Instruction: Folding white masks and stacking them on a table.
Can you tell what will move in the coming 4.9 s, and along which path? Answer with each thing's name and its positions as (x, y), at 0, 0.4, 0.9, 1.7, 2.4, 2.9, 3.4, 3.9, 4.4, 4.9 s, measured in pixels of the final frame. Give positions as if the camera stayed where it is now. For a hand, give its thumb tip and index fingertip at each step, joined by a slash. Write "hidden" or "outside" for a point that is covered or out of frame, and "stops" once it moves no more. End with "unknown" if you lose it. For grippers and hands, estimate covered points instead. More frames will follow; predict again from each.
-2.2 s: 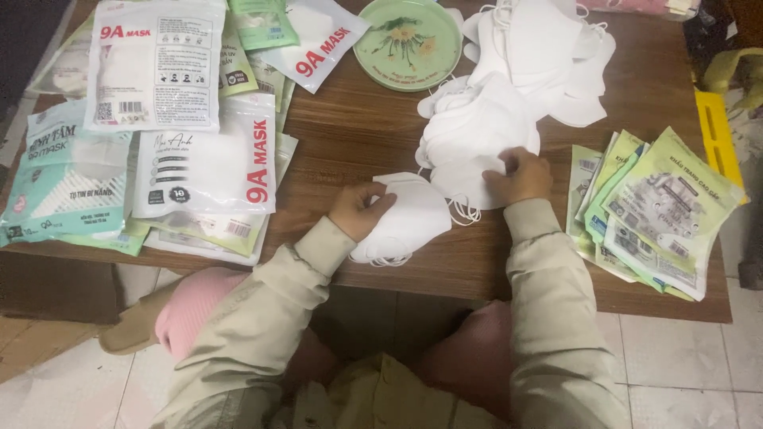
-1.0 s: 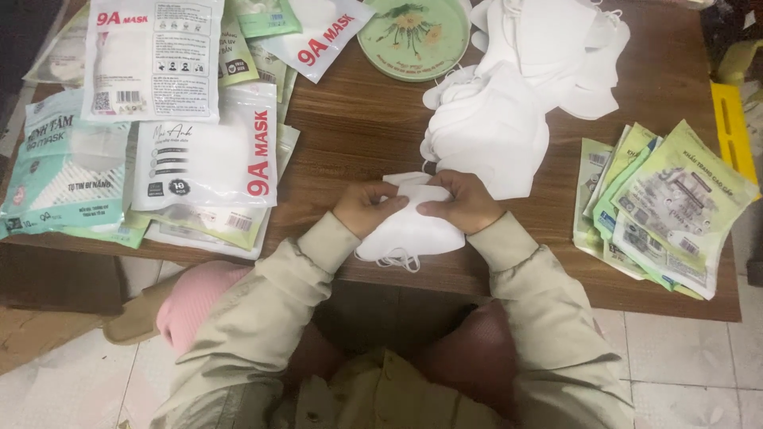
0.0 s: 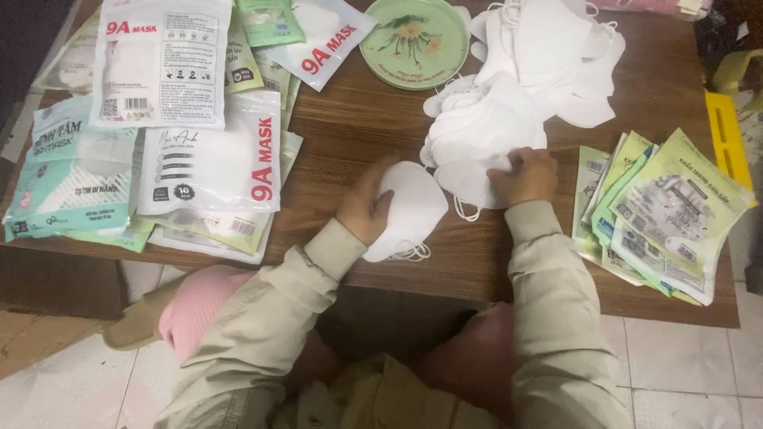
stack of folded white masks: (408, 210) (401, 206) (405, 212) (392, 185) (381, 177) (393, 197) (412, 188) (406, 174) (387, 153) (384, 153)
white folded mask: (479, 169) (492, 174) (419, 223) hidden hidden hidden hidden hidden hidden hidden
white folded mask: hidden hidden hidden (477, 169) (451, 242) (419, 216) hidden hidden hidden hidden
white folded mask: hidden hidden hidden hidden hidden hidden (479, 136) (473, 132) (468, 117) (406, 178)
left hand: (389, 185)/(394, 157) (383, 189)/(394, 185) (413, 193)/(408, 190) (379, 158)/(381, 159) (362, 143)/(369, 140) (410, 180)/(420, 176) (400, 161)/(405, 159) (381, 141)/(385, 141) (387, 131)/(390, 128) (365, 125)/(369, 124)
right hand: (496, 172)/(514, 161) (510, 166)/(515, 158) (423, 204)/(431, 192) (487, 165)/(511, 146) (457, 203)/(453, 194) (425, 187)/(426, 177) (483, 151)/(489, 141) (477, 142)/(512, 108) (497, 102)/(507, 96) (422, 162)/(431, 146)

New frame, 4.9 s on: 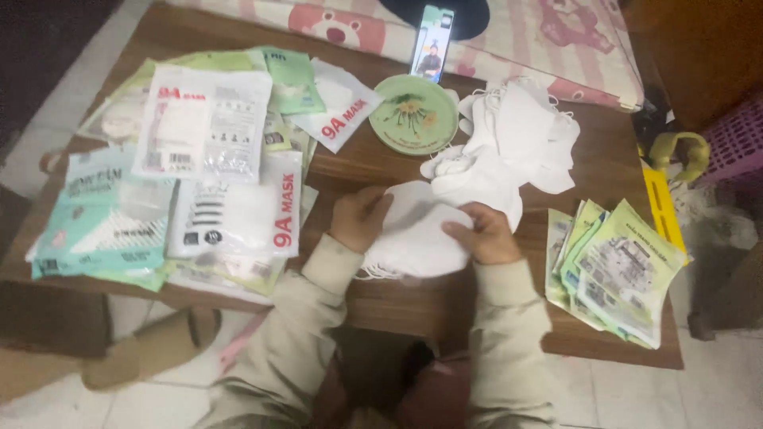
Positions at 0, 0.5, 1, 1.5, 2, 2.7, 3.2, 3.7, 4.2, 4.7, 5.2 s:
stack of folded white masks: (403, 217) (418, 245) (411, 219) (414, 218) (409, 218) (403, 219) (411, 241) (407, 219) (407, 218) (399, 203) (409, 219)
white folded mask: hidden hidden (473, 197) (470, 196) (469, 198) (435, 237) (413, 243) hidden hidden hidden hidden
white folded mask: hidden hidden hidden hidden hidden hidden (475, 192) (470, 195) (469, 195) (485, 189) (450, 245)
left hand: (388, 194)/(390, 192) (417, 219)/(419, 216) (400, 195)/(401, 193) (398, 194)/(399, 194) (392, 196)/(394, 194) (392, 195)/(391, 195) (408, 217)/(411, 214) (389, 197)/(392, 194) (390, 197)/(391, 195) (378, 188)/(380, 185) (405, 203)/(404, 198)
right hand: (439, 227)/(446, 214) (425, 228)/(429, 220) (480, 195)/(504, 180) (477, 197)/(504, 181) (478, 201)/(500, 187) (454, 213)/(457, 205) (424, 220)/(428, 219) (475, 196)/(503, 176) (475, 201)/(508, 175) (511, 181)/(517, 178) (453, 224)/(451, 219)

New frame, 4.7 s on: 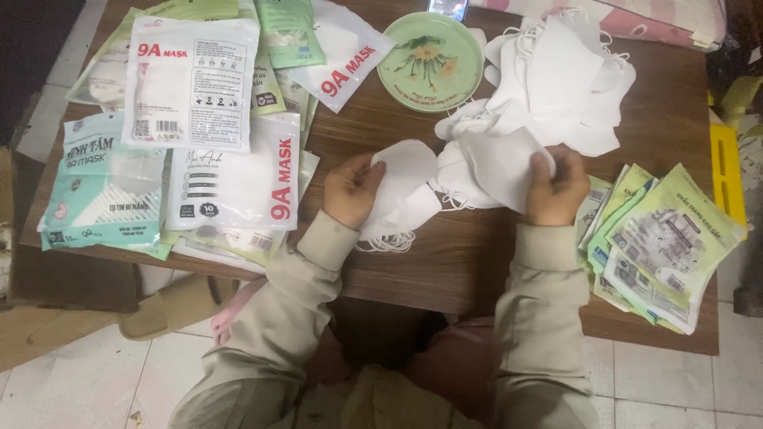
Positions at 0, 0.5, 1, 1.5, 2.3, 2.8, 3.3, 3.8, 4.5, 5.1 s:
stack of folded white masks: (402, 176) (411, 196) (416, 211) (416, 218) (412, 196) (410, 195) (406, 190) (417, 211) (413, 201) (402, 177)
white folded mask: (503, 164) (454, 227) (423, 215) (417, 220) hidden hidden hidden hidden hidden hidden
white folded mask: hidden hidden hidden (493, 166) (484, 170) (488, 165) (457, 209) (420, 214) hidden hidden
white folded mask: hidden hidden hidden hidden hidden hidden hidden (497, 167) (489, 168) (512, 156)
left hand: (379, 159)/(383, 154) (407, 178)/(408, 171) (404, 184)/(411, 182) (411, 192)/(418, 192) (394, 174)/(398, 170) (391, 174)/(395, 169) (388, 171)/(390, 166) (410, 184)/(411, 179) (396, 175)/(400, 170) (381, 164)/(382, 155)
right hand: (537, 155)/(544, 152) (462, 203)/(461, 196) (444, 189)/(449, 184) (435, 195)/(440, 190) (493, 175)/(524, 163) (509, 157)/(538, 141) (477, 181)/(487, 169) (435, 189)/(443, 187) (492, 172)/(534, 149) (558, 150)/(565, 149)

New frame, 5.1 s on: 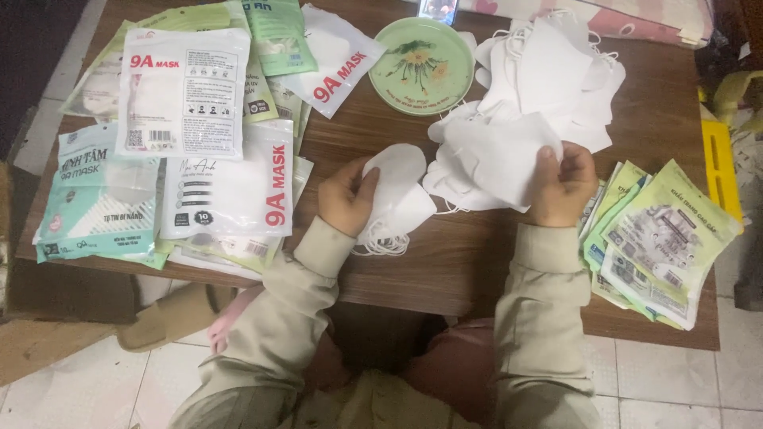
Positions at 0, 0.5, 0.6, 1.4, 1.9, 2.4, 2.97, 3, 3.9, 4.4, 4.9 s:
stack of folded white masks: (393, 179) (412, 211) (415, 214) (351, 147) (359, 152) (392, 178) (388, 183) (391, 183) (411, 210) (413, 208) (406, 196)
small pile of white masks: (403, 217) (396, 215) (394, 214) (382, 211) (412, 197) (462, 185) (462, 185) (462, 185) hidden hidden hidden
white folded mask: (501, 155) (421, 213) (418, 215) hidden hidden hidden hidden hidden hidden hidden hidden
white folded mask: hidden hidden hidden hidden hidden (481, 181) (474, 208) (468, 217) (413, 208) (413, 208) hidden
left hand: (372, 166)/(373, 158) (396, 185)/(399, 178) (399, 188)/(402, 180) (326, 140)/(332, 141) (326, 144)/(329, 142) (362, 165)/(362, 157) (372, 169)/(372, 159) (373, 169)/(373, 160) (396, 185)/(397, 175) (398, 186)/(397, 177) (382, 174)/(387, 165)
right hand: (546, 148)/(553, 147) (443, 186)/(450, 182) (439, 189)/(445, 186) (395, 215)/(419, 181) (429, 204)/(458, 173) (505, 192)/(528, 166) (488, 186)/(496, 179) (483, 191)/(490, 184) (432, 178)/(442, 178) (433, 182)/(443, 183) (484, 186)/(514, 159)

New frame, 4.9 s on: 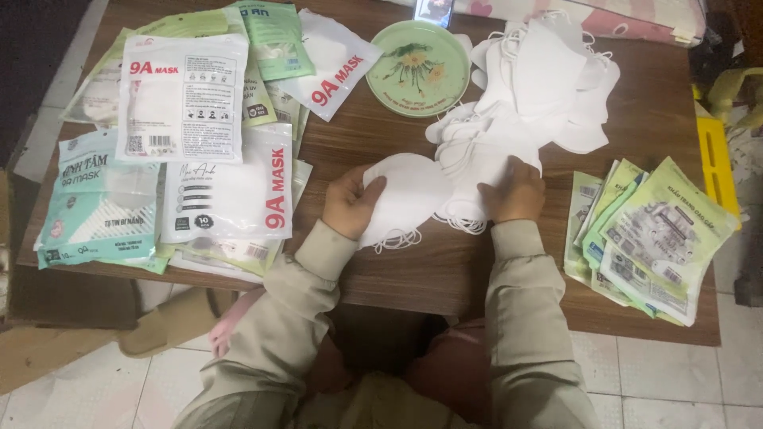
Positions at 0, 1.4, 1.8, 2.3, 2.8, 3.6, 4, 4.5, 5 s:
stack of folded white masks: (404, 198) (414, 220) (416, 222) (418, 165) (401, 188) (405, 189) (397, 182) (419, 182) (397, 202)
white folded mask: (477, 185) (416, 218) hidden hidden hidden hidden hidden hidden hidden
left hand: (380, 176)/(385, 167) (409, 199)/(408, 189) (405, 206)/(411, 194) (422, 180)/(385, 153) (399, 208)/(384, 183) (396, 209)/(382, 169) (379, 200)/(357, 149) (317, 138)/(342, 150) (394, 195)/(387, 174)
right hand: (481, 186)/(511, 159) (423, 207)/(434, 198) (410, 218)/(434, 162) (434, 177)/(451, 160) (403, 222)/(422, 181) (396, 213)/(413, 198) (406, 202)/(421, 197) (450, 177)/(443, 167) (464, 175)/(471, 146)

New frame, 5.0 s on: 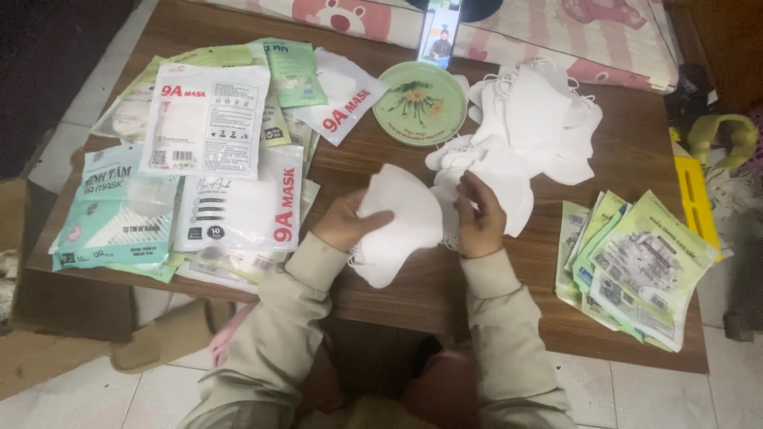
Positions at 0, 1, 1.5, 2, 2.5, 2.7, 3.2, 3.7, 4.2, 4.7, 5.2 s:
stack of folded white masks: (398, 222) (396, 222) (400, 229) (400, 232) (395, 233) (395, 233) (395, 235) stops
left hand: (396, 215)/(389, 196) (373, 166)/(381, 184) unknown
right hand: (461, 199)/(467, 173) (396, 215)/(406, 204) (437, 212)/(420, 203) (433, 215)/(418, 202) (428, 217)/(419, 198) (428, 216)/(420, 198) (424, 225)/(417, 213) (428, 225)/(417, 213) (419, 230)/(425, 200) (423, 235)/(419, 218) (423, 237)/(416, 221)

